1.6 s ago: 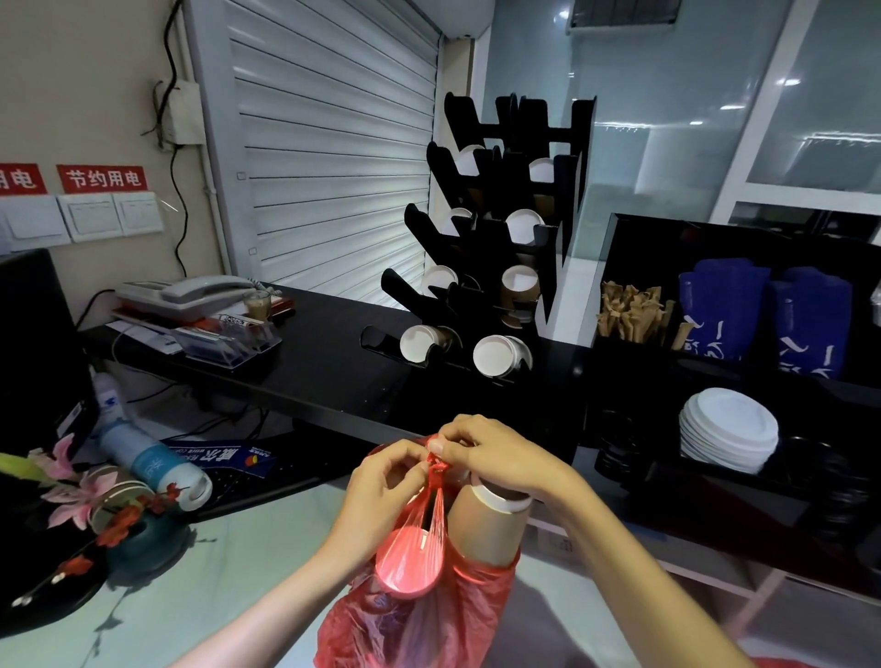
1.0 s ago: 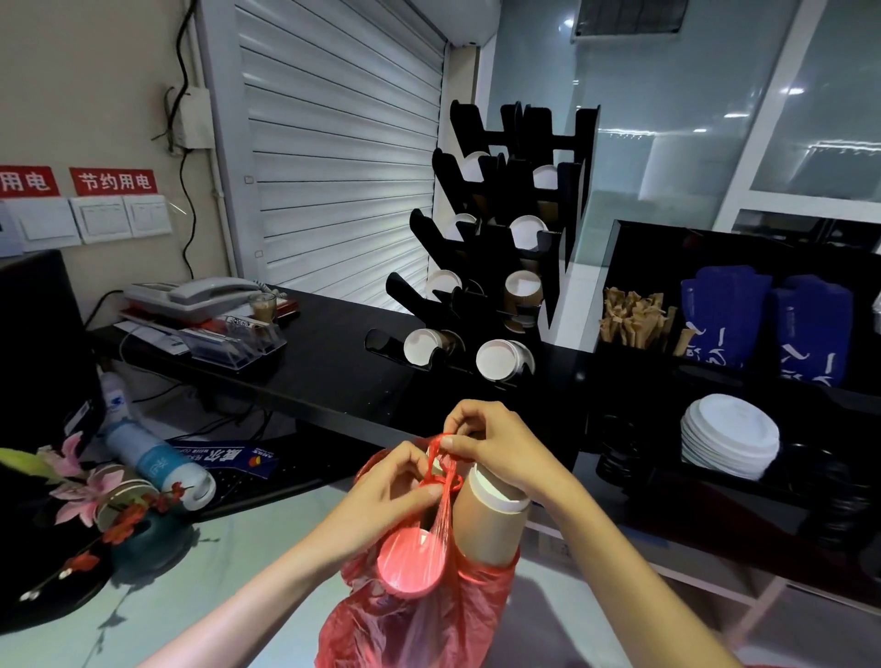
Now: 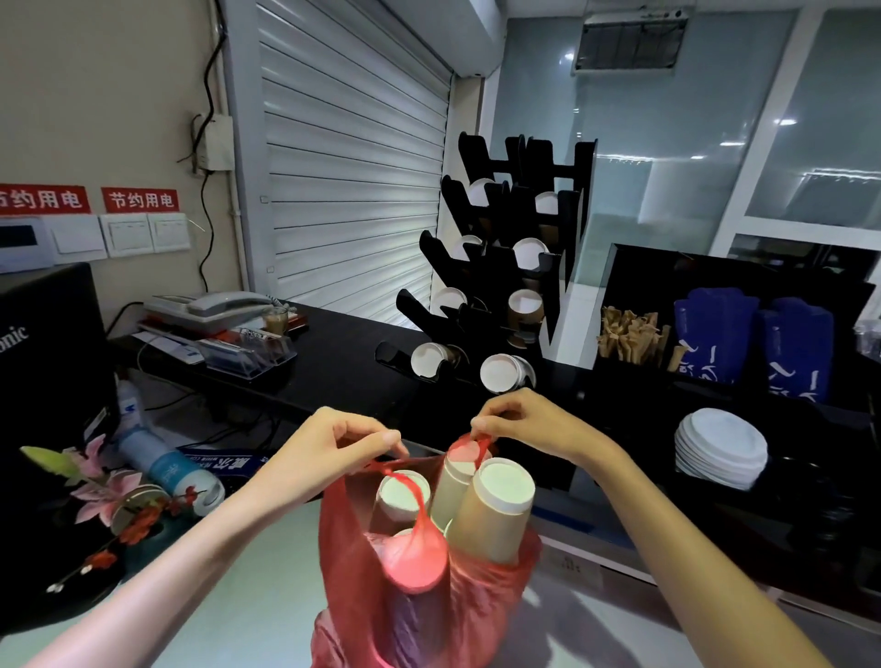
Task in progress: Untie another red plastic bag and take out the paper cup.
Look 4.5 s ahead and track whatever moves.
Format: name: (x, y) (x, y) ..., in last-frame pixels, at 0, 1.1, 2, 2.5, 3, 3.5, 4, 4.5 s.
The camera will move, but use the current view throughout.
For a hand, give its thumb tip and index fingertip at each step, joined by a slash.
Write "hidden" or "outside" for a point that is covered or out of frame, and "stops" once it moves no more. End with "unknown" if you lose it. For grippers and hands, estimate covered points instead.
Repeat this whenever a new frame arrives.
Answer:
red plastic bag: (420, 599) (394, 604) (394, 612) (391, 612) (388, 611) (374, 626) (376, 645) (381, 659)
left hand: (401, 434)/(407, 458) (332, 396)/(288, 427) (380, 455)/(388, 457) unknown
right hand: (470, 426)/(472, 438) (513, 461)/(546, 477) (482, 470)/(467, 446) unknown

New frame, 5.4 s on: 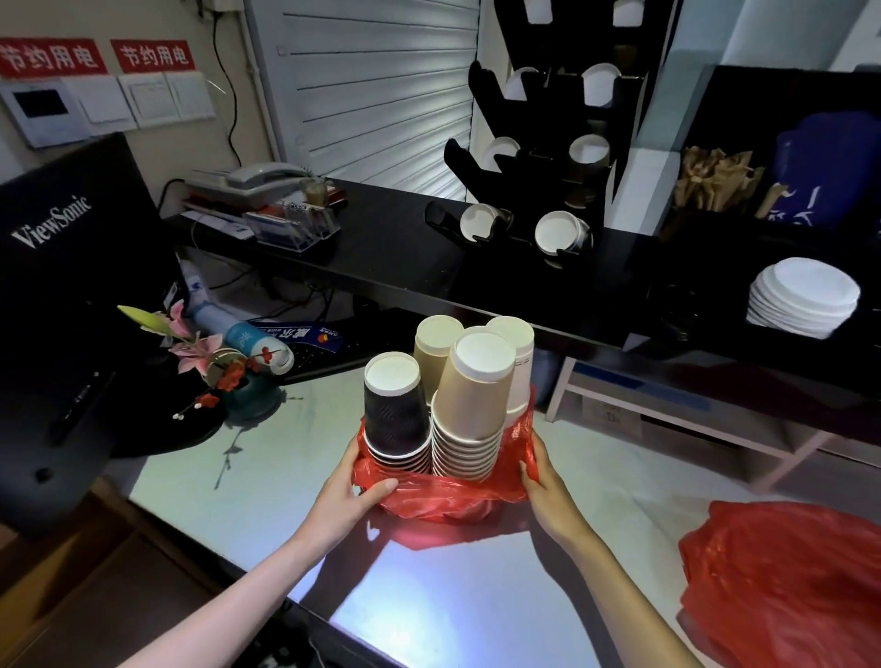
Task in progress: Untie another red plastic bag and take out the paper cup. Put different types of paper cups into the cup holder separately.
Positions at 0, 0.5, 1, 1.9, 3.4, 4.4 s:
red plastic bag: (445, 496) (447, 493) (442, 492) (440, 505) (441, 513) (432, 514)
left hand: (400, 484)/(378, 428) (395, 466)/(377, 418) (368, 462)/(366, 419) (359, 463)/(362, 438) (367, 495)/(360, 448) (411, 420)/(405, 353)
right hand: (517, 457)/(525, 418) (522, 455)/(525, 421) (523, 443)/(509, 430) (534, 460)/(507, 467) (550, 469)/(531, 463) (432, 472)/(482, 401)

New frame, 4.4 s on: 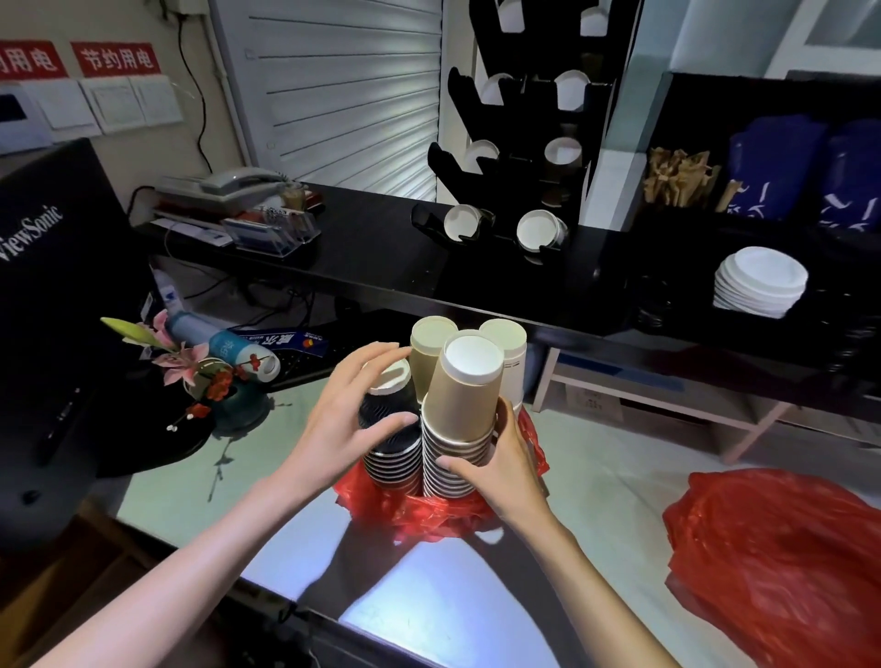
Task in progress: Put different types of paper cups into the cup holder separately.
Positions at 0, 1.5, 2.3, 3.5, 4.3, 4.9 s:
stack of brown paper cups: (463, 404) (473, 411) (495, 394) (498, 200) (425, 77) (428, 129)
left hand: (417, 414)/(407, 350) (493, 448)/(465, 392) (509, 433)/(496, 379) (523, 247)/(497, 192) (445, 108)/(425, 60) (439, 160)/(431, 116)
right hand: (436, 464)/(479, 393) (476, 512)/(508, 455) (478, 506)/(524, 452) (544, 317)/(556, 284) (471, 152)/(471, 117) (478, 179)/(473, 160)

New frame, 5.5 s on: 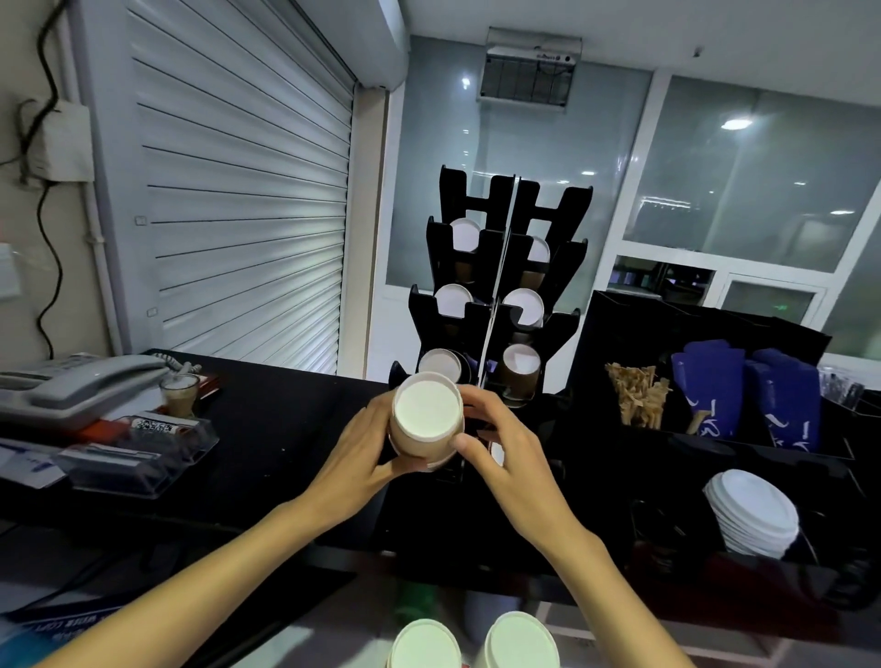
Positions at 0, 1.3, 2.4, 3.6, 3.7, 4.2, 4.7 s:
stack of brown paper cups: (427, 420) (430, 439) stops
left hand: (436, 456)/(416, 383) (416, 472)/(423, 411) outside outside outside outside outside
right hand: (451, 436)/(454, 387) (459, 475)/(452, 429) outside outside outside outside outside

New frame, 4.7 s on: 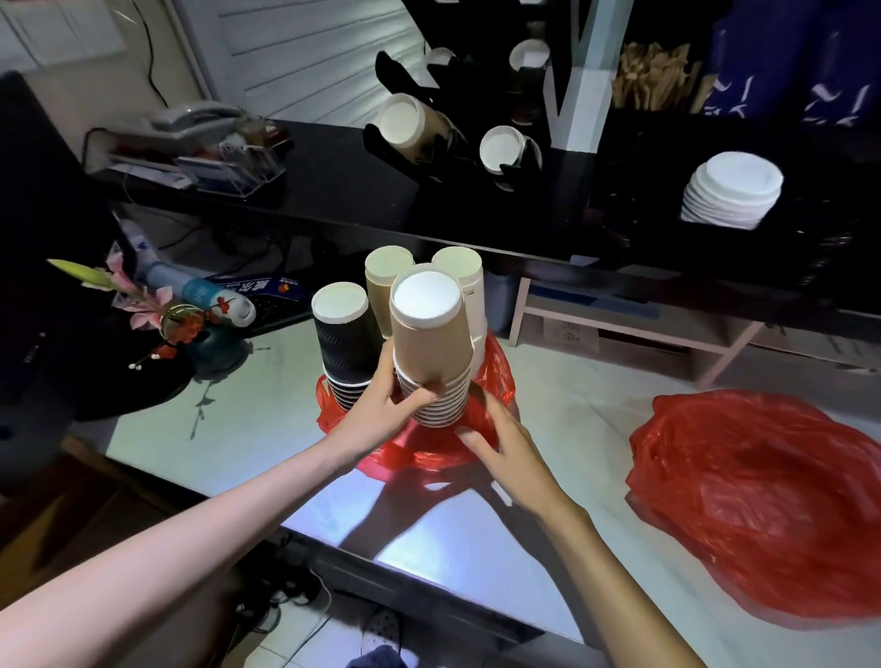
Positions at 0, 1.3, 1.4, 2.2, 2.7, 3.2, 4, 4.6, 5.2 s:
stack of brown paper cups: (431, 348) (372, 6) outside outside outside outside outside outside outside
left hand: (437, 390)/(416, 328) (351, 9)/outside outside outside outside outside outside outside (372, 149)/(384, 114)
right hand: (459, 424)/(468, 378) (419, 101)/(425, 37) (415, 67)/outside outside outside outside outside outside (421, 168)/(427, 147)

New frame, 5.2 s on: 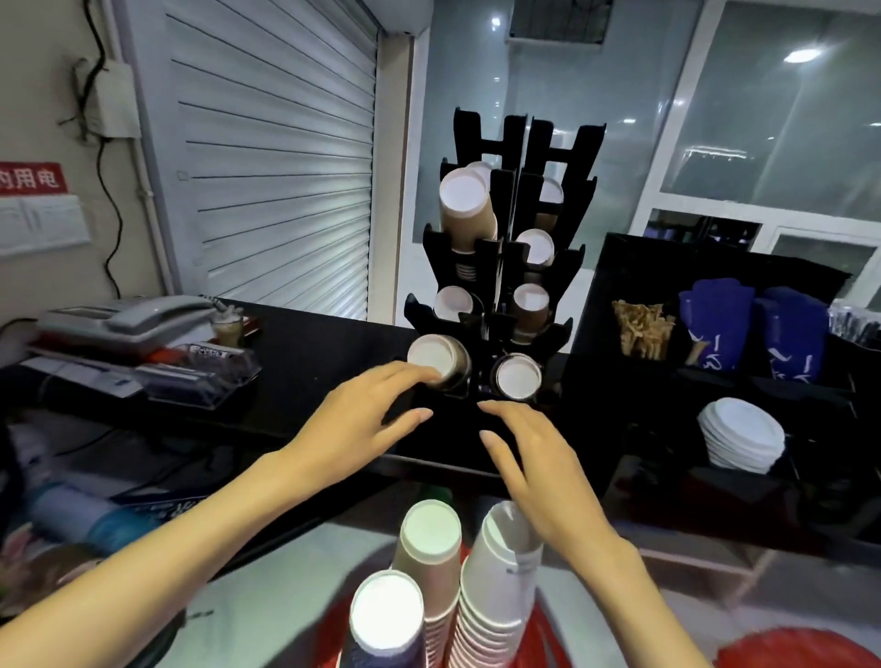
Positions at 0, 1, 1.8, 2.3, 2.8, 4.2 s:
stack of black paper cups: (385, 624) (386, 662) (383, 644) (369, 630) (363, 617) (416, 334)
left hand: (428, 408)/(438, 371) outside/(336, 622) outside/(376, 603) outside/(370, 606) outside/(360, 606) (453, 406)/(408, 293)
right hand: (485, 431)/(480, 401) outside outside/(414, 648) outside/(409, 644) outside/(412, 642) (468, 388)/(459, 360)

